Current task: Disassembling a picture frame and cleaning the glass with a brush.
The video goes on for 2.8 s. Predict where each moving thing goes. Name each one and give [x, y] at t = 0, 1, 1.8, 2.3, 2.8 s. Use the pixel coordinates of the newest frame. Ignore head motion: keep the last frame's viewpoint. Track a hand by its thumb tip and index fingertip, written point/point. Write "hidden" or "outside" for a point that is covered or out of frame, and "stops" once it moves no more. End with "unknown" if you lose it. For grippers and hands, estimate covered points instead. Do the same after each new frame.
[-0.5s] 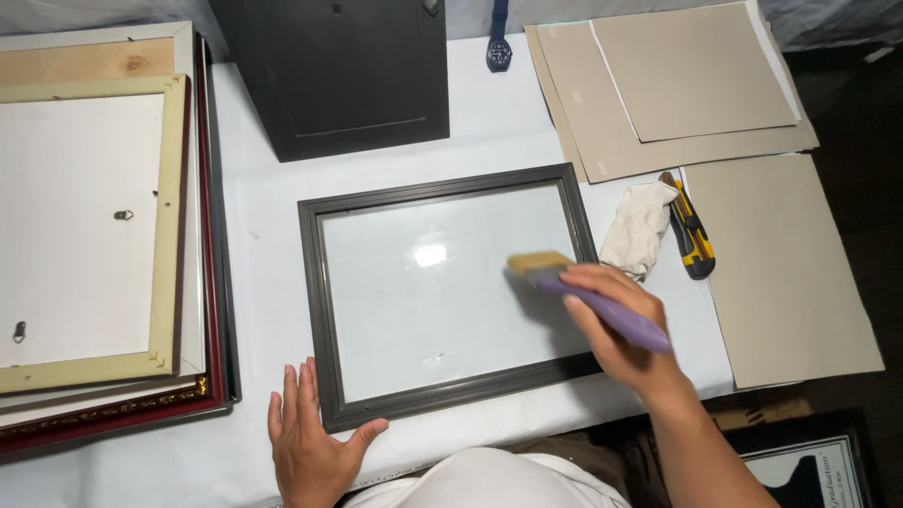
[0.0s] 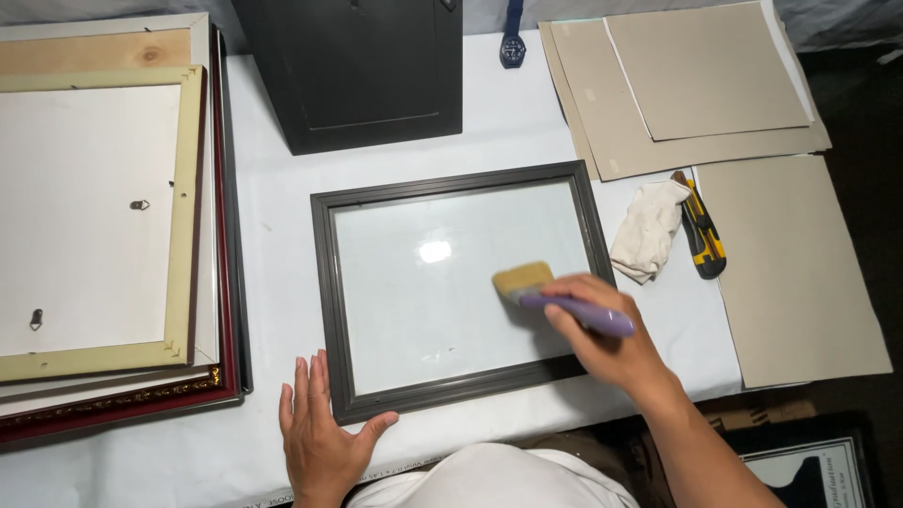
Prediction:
purple-handled paint brush: [556, 301] [518, 402] [463, 430] [368, 324] [691, 348]
right hand: [550, 316]/[537, 301] [508, 410]/[498, 401] [453, 433]/[450, 423] [360, 339]/[351, 318] [690, 328]/[685, 323]

